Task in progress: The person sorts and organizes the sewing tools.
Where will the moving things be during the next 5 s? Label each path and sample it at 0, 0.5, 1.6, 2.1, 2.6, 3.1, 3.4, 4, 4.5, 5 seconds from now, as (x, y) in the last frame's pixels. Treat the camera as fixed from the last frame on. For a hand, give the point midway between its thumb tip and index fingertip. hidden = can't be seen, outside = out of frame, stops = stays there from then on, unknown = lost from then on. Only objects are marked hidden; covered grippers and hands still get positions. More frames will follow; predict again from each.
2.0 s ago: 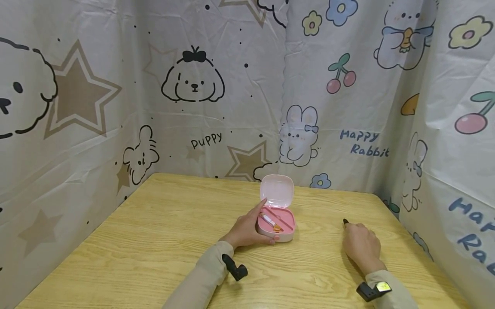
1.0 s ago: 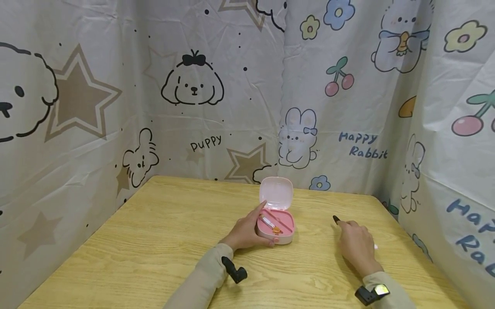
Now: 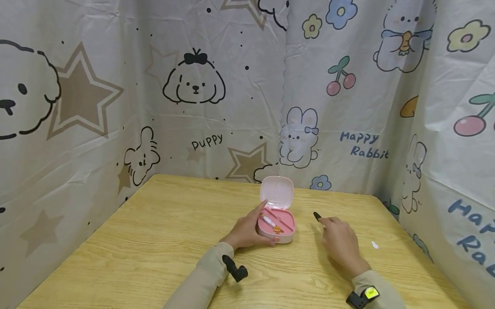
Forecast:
white thread snips with black cap: (321, 220) (308, 218) (277, 216) stops
right hand: (320, 222) (307, 220) (275, 218) stops

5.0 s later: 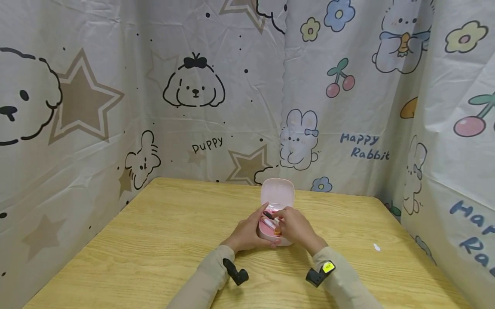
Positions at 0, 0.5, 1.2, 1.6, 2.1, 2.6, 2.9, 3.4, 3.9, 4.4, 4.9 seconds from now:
right hand: (275, 220) (294, 210) (332, 214) (353, 220) (372, 232) (372, 235) (372, 235) (370, 233) stops

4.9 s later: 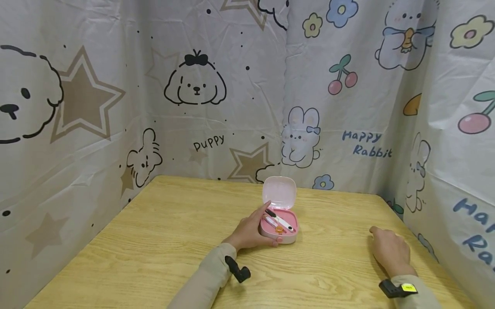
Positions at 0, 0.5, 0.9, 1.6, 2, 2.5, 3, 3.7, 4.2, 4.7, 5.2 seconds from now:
right hand: (370, 232) (367, 230) (366, 232) (367, 233) (367, 230) (364, 228) (359, 226) (350, 219) (335, 215) (318, 210) (297, 211)

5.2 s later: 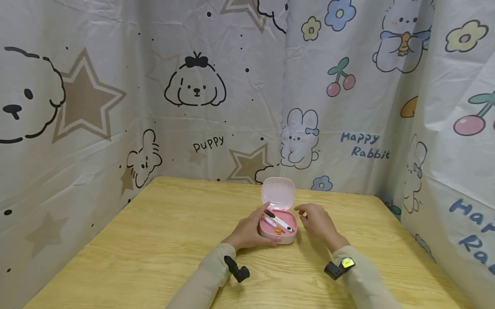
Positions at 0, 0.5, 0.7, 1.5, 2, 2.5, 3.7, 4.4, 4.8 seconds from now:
left hand: (273, 219) (273, 219) (273, 219) (273, 219) (273, 220) (273, 219) (273, 219) (267, 211) (251, 195)
right hand: (296, 211) (285, 212) (282, 212) (279, 212) (279, 211) (280, 211) (280, 210) (288, 204) (297, 200)

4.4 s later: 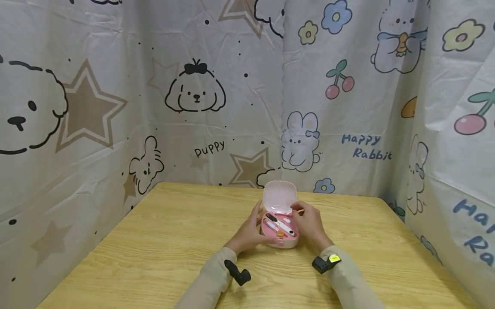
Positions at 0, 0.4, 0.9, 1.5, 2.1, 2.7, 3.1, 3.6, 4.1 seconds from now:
left hand: (269, 215) (252, 199) (253, 192) (263, 186) (263, 187) (263, 188) stops
right hand: (290, 207) (299, 203) (302, 191) (296, 186) (296, 186) (296, 188) (296, 189) stops

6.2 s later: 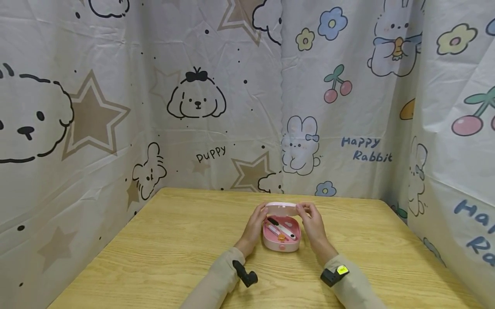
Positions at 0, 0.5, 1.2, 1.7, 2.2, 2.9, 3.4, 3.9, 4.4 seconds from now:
left hand: (267, 204) (268, 206) (269, 209) (269, 212) (269, 217) (269, 220) stops
right hand: (296, 204) (294, 207) (294, 211) (293, 215) (292, 220) (291, 223) stops

